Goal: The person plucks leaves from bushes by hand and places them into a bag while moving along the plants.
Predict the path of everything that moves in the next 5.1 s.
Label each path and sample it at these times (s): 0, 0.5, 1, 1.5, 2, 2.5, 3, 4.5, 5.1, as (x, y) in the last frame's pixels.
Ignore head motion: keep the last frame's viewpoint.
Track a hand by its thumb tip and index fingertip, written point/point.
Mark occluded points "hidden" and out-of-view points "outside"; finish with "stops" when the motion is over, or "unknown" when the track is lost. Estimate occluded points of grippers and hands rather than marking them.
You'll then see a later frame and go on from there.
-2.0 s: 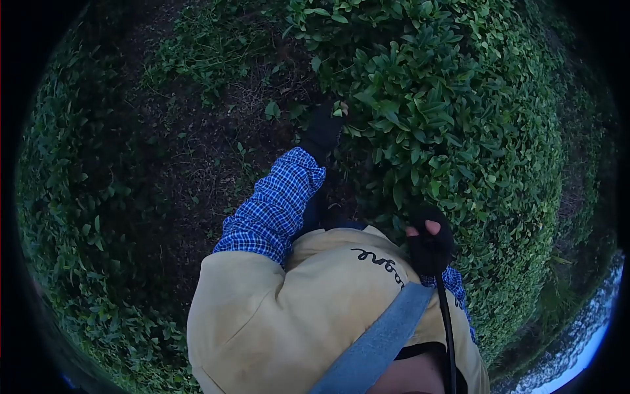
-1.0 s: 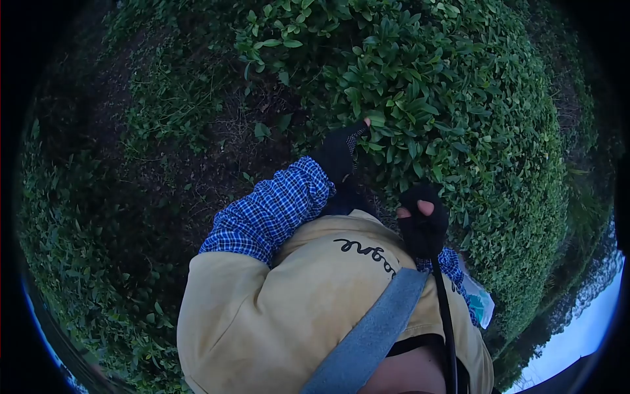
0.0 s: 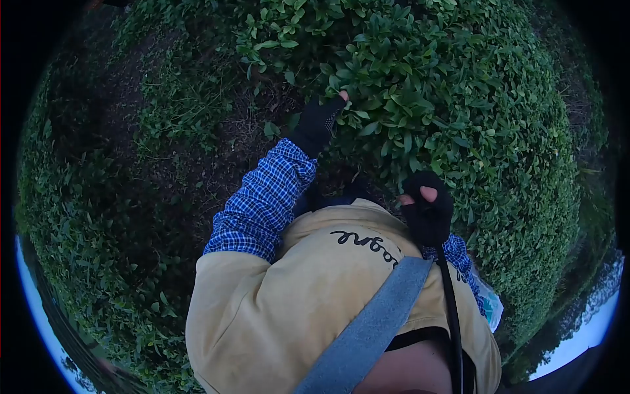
grey umbrella with black shaft: (451, 305) (458, 300) (428, 197) (398, 163) (406, 169) (388, 161) (394, 165) (464, 239) (474, 270)
bunch of plucked tea leaves: (342, 103) (282, 122) (293, 140) (303, 128) (298, 136) (325, 138) (287, 112) (331, 154) (347, 156)
left hand: (348, 106)/(342, 97) (289, 125)/(289, 128) (300, 144)/(288, 139) (307, 131)/(296, 128) (303, 138)/(306, 136) (331, 136)/(325, 138) (296, 105)/(294, 105) (346, 165)/(332, 154) (374, 158)/(372, 145)
right hand: (403, 197)/(423, 188) (402, 187)/(417, 174) (386, 156)/(398, 134) (374, 151)/(380, 140) (383, 155)/(387, 148) (370, 156)/(372, 146) (373, 159)/(375, 140) (427, 196)/(440, 188) (448, 225)/(462, 223)

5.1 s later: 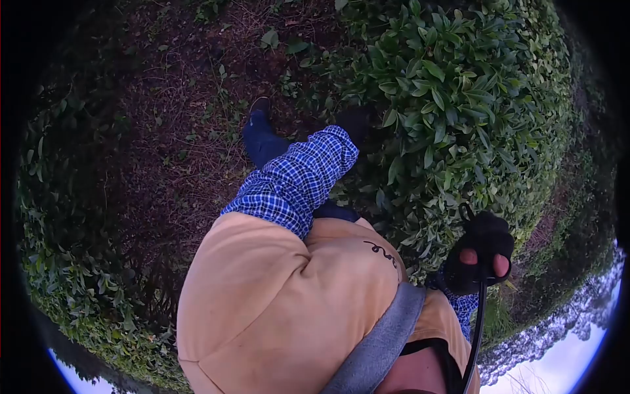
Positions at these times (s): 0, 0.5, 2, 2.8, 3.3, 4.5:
grey umbrella with black shaft: (479, 325) (479, 355) (450, 371) (455, 368) stops
bunch of plucked tea leaves: (346, 102) (360, 114) hidden hidden (479, 79) hidden
left hand: (370, 127)/(377, 113) (368, 118)/(357, 120) (443, 110)/(460, 93) (470, 102)/(468, 78) (466, 112)/(472, 93) (482, 143)/(501, 135)
right hand: (465, 253)/(498, 262) (468, 278)/(506, 290) (464, 299)/(488, 317) (469, 295)/(495, 313) (471, 292)/(493, 309) (474, 295)/(495, 310)

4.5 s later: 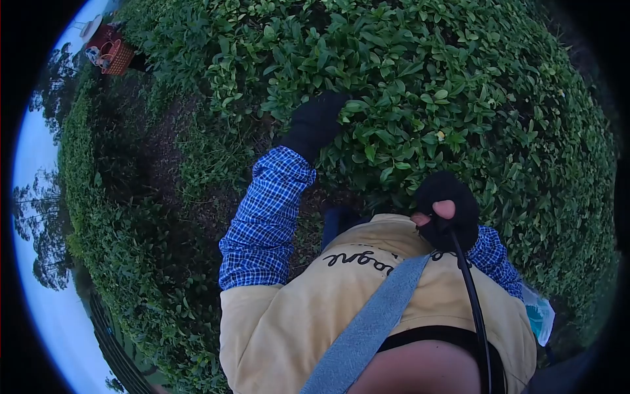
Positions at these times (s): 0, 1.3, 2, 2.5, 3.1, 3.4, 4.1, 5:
grey umbrella with black shaft: (474, 305) (464, 301) (433, 316) (369, 337) (282, 299) (241, 275) (203, 305) (212, 323)
bunch of plucked tea leaves: hidden hidden (254, 109) (251, 103) (247, 94) (245, 89) (448, 285) hidden
left hand: (344, 116)/(343, 93) (312, 137)/(296, 127) (257, 110)/(252, 109) (274, 114)/(268, 97) (274, 136)/(278, 119) (253, 103)/(261, 91) (434, 258)/(454, 241) (394, 238)/(419, 225)
right hand: (417, 215)/(434, 209) (405, 214)/(418, 212) (410, 248)/(387, 210) (341, 252)/(342, 239) (284, 180)/(268, 170) (238, 181)/(226, 166) (189, 219)/(190, 213) (197, 231)/(182, 217)

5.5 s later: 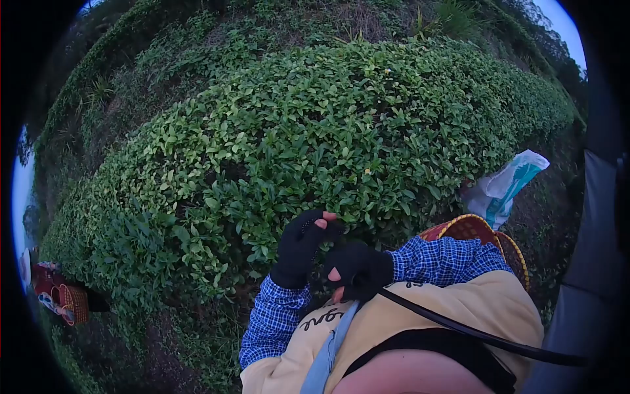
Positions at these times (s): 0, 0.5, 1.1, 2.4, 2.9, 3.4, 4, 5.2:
grey umbrella with black shaft: (463, 330) (473, 271) (453, 204) (411, 103) (402, 97) (395, 100) (391, 100) (381, 108)
left hand: (322, 223)/(331, 213) (375, 275)/(378, 262) (368, 196)/(367, 185) (369, 118)/(365, 112) (364, 113)/(360, 108) (359, 121)/(354, 116) (355, 123)/(350, 118) (349, 135)/(341, 129)
right hand: (339, 300)/(335, 279) (361, 239)/(347, 227) (391, 174)/(388, 176) (340, 84)/(345, 85) (339, 77)/(340, 72) (338, 82)/(338, 79) (312, 78)/(314, 76) (290, 90)/(290, 93)

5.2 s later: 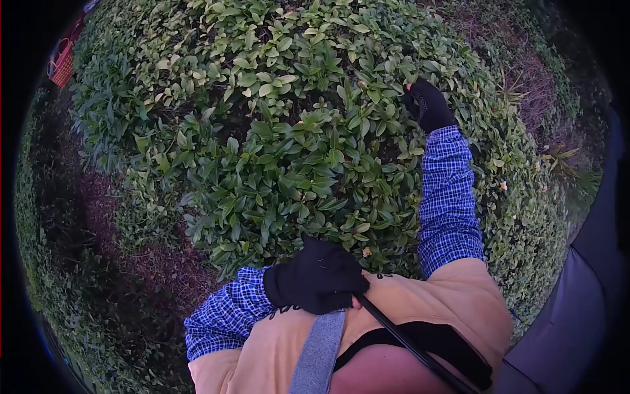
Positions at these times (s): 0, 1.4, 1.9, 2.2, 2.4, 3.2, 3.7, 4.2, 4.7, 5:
grey umbrella with black shaft: (408, 347) (374, 346) (381, 347) (379, 349) (379, 352) (383, 350) (381, 353) stops
bunch of plucked tea leaves: (411, 82) (328, 68) (333, 81) (336, 89) (351, 129) (367, 126) (349, 116) (345, 129) (340, 146) (321, 153)
left hand: (357, 305)/(362, 288) (325, 304)/(327, 290) (333, 309)/(333, 293) (333, 312)/(333, 296) (333, 312)/(333, 296) (337, 313)/(340, 294) (336, 313)/(336, 297) (337, 312)/(340, 296) (335, 316)/(339, 298) (333, 317)/(336, 301)
right hand: (405, 91)/(402, 89) (324, 90)/(319, 71) (308, 125)/(301, 112) (327, 103)/(324, 99) (351, 136)/(348, 120) (358, 135)/(359, 125) (350, 126)/(347, 111) (327, 155)/(340, 137) (338, 151)/(332, 135) (328, 164)/(322, 144)

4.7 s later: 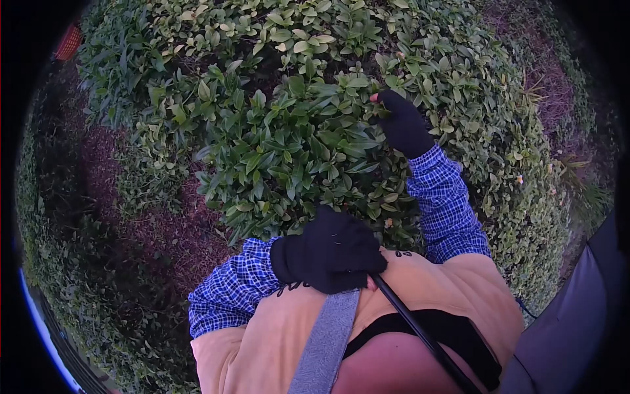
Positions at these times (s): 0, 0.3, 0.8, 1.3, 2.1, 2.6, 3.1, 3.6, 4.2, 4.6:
grey umbrella with black shaft: (418, 329) (416, 331) (414, 335) (411, 338) (413, 342) (408, 348) (392, 362) (369, 379) (345, 389) (328, 390)
bunch of plucked tea leaves: (378, 110) (354, 117) (364, 116) hidden hidden (343, 147) (407, 161) (421, 139) (405, 175) (398, 179)
left hand: (371, 286)/(378, 266) (369, 287)/(375, 269) (366, 291)/(373, 271) (364, 292)/(368, 273) (371, 299)/(375, 279) (366, 305)/(370, 287) (355, 315)/(360, 298) (337, 332)/(344, 317) (321, 343)/(330, 331) (302, 339)/(307, 329)
right hand: (376, 115)/(371, 98) (360, 129)/(355, 108) (361, 123)/(356, 105) (345, 143)/(340, 118) (394, 130)/(393, 112) (343, 150)/(341, 130) (398, 170)/(396, 152) (418, 149)/(424, 135) (403, 185)/(408, 166) (383, 183)/(388, 170)

